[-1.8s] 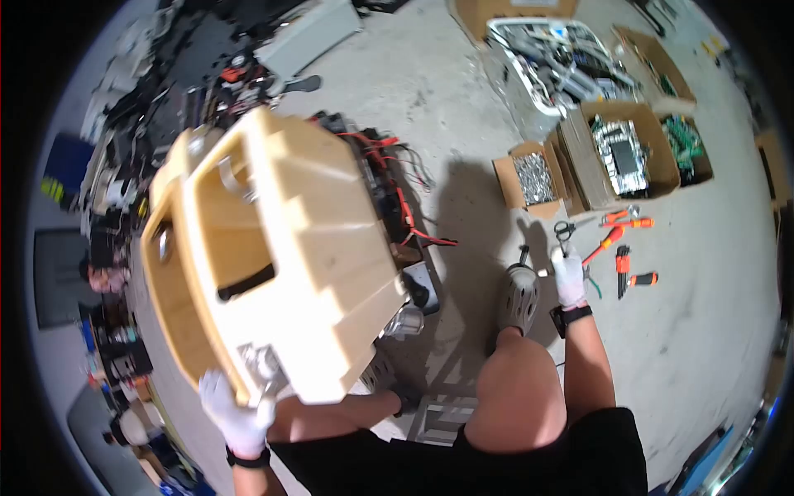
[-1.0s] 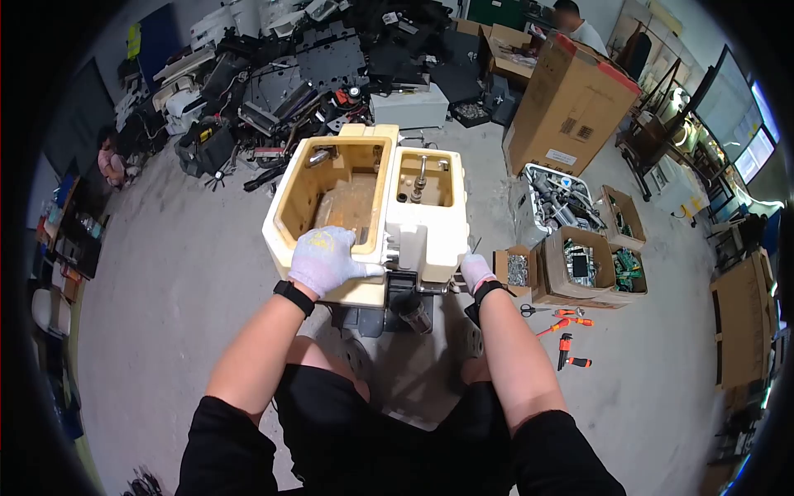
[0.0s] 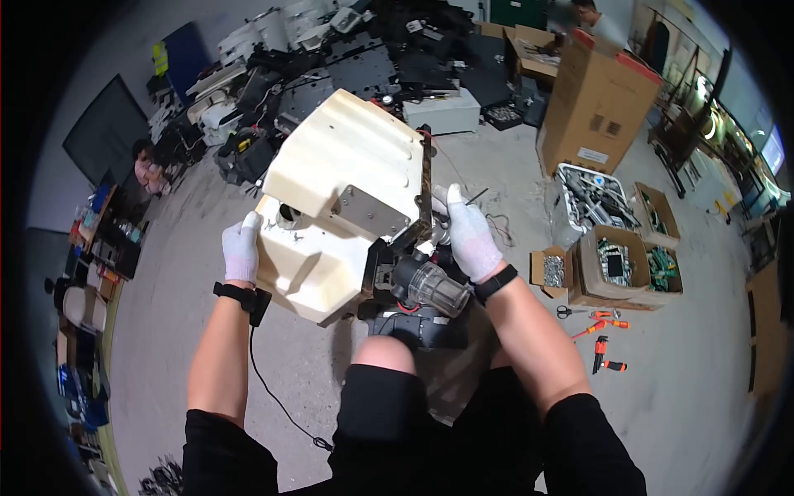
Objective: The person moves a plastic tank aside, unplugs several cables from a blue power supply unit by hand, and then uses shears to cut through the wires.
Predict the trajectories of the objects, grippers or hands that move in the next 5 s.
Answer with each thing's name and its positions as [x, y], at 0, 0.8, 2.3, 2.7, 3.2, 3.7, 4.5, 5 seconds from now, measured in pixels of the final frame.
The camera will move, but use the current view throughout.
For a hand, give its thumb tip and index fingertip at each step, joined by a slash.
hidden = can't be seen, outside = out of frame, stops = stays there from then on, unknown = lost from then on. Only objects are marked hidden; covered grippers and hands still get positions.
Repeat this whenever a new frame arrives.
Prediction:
cream plastic tank: [341, 211] [290, 287] [270, 316] [259, 322] [256, 313] [256, 311] [256, 329] [260, 325]
thin metal hex key: [476, 197] hidden hidden hidden hidden hidden [455, 242] [486, 232]
black cable with metal connector: [499, 227] [499, 227] [499, 227] [409, 211] [352, 238] [342, 269] [359, 277] [363, 279]
left hand: [253, 212]/[262, 227] [228, 285]/[233, 302] [223, 324]/[237, 331] [215, 334]/[234, 333] [220, 314]/[233, 324] [220, 313]/[230, 310] [227, 346]/[239, 341] [237, 311]/[235, 309]
right hand: [457, 183]/[429, 191] [348, 247]/[334, 254] [498, 215]/[488, 217] [437, 206]/[429, 215] [396, 264]/[396, 257] [363, 249]/[365, 234] [453, 250]/[459, 256] [477, 238]/[483, 243]

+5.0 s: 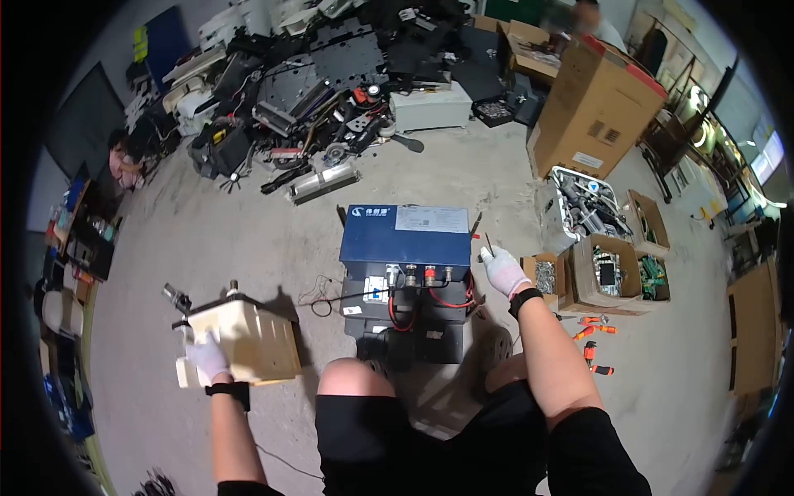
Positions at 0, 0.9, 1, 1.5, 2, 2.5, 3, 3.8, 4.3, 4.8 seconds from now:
thin metal hex key: [489, 246] [536, 264] [532, 263] [490, 258] [478, 259] [482, 262] [482, 262] [480, 263] [479, 263] [473, 266]
left hand: [214, 331]/[211, 328] [449, 264]/[456, 271] [447, 267]/[454, 272] [446, 271]/[454, 276] [448, 271]/[454, 273] [450, 270]/[454, 273] [450, 271]/[451, 273] [467, 277]/[448, 276] [467, 289]/[450, 280] [463, 279]/[444, 277]
right hand: [481, 252]/[484, 255] [530, 264]/[529, 271] [525, 265]/[523, 271] [485, 261]/[487, 267] [475, 262]/[476, 266] [475, 261]/[478, 269] [476, 264]/[478, 272] [474, 264]/[476, 272] [474, 263]/[475, 272] [472, 268]/[471, 258]

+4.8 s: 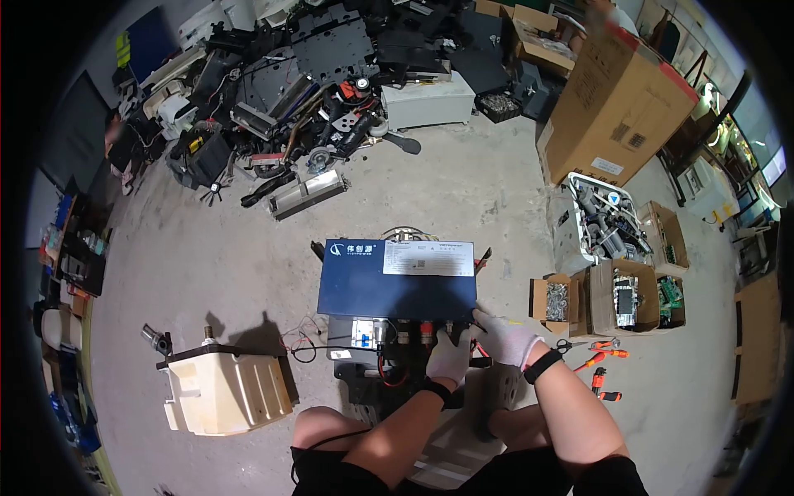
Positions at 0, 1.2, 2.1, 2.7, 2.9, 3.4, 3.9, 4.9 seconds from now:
thin metal hex key: [479, 326] [455, 311] [455, 315] [454, 315] [454, 311] [451, 304] hidden hidden
black cable with metal connector: [333, 348] [338, 343] [336, 340] [331, 353] [308, 338] [244, 331] stops
left hand: [466, 335]/[443, 329] [451, 322]/[456, 331] [447, 338]/[448, 345] [458, 369]/[453, 374] [372, 339]/[373, 346] [330, 309]/[328, 316] [386, 352]/[389, 352] [352, 374]/[357, 378]
right hand: [478, 330]/[477, 313] [468, 324]/[463, 300] [470, 326]/[460, 300] [470, 327]/[462, 302] [468, 323]/[461, 296] [464, 316]/[465, 300] [605, 377]/[598, 382] [536, 423]/[536, 422]

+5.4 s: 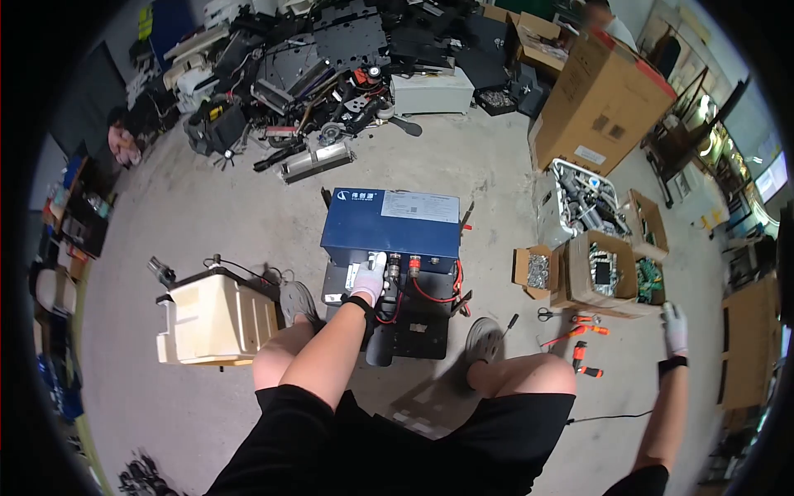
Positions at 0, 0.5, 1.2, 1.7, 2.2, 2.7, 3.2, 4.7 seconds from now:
left hand: [385, 253]/[379, 265] [371, 255]/[383, 269] [367, 279]/[381, 289] [373, 281]/[384, 290] [372, 280]/[383, 288] [371, 281]/[382, 287] [377, 283]/[383, 290] [371, 282]/[386, 294]
right hand: [663, 313]/[661, 309] [758, 340]/[751, 296] [419, 280]/[410, 289] [421, 282]/[417, 288] [414, 283]/[411, 289] stops

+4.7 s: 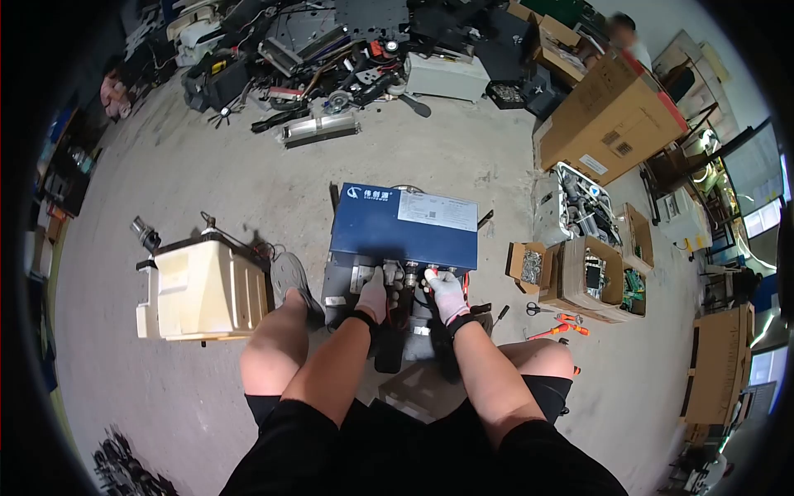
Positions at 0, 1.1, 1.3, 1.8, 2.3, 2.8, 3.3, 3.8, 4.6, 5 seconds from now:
left hand: [384, 263]/[397, 277] [386, 262]/[395, 272] [389, 261]/[398, 272] [383, 261]/[393, 273] [383, 266]/[392, 279] [383, 264]/[394, 273] [388, 269]/[398, 279] [363, 270]/[370, 273] [357, 258]/[376, 266] [347, 256]/[369, 268]

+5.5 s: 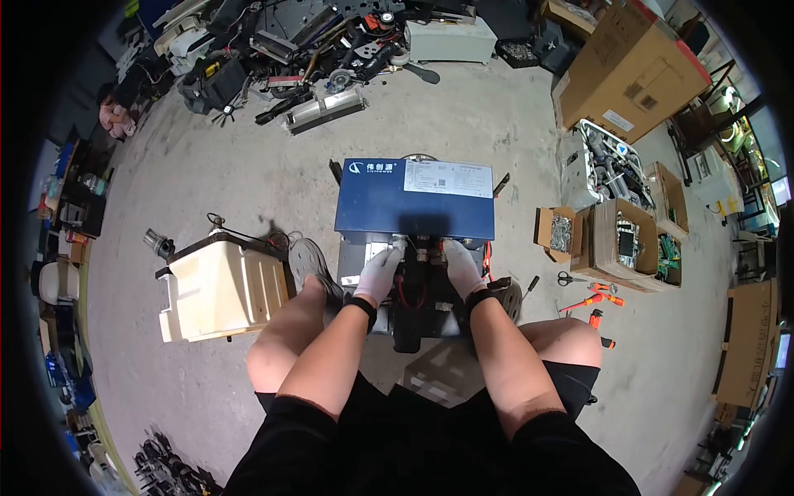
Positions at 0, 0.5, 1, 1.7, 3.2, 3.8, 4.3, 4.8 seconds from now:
left hand: [395, 250]/[397, 259] [397, 258]/[404, 265] [378, 235]/[394, 241] [404, 249]/[404, 256] [415, 232]/[427, 245] stops

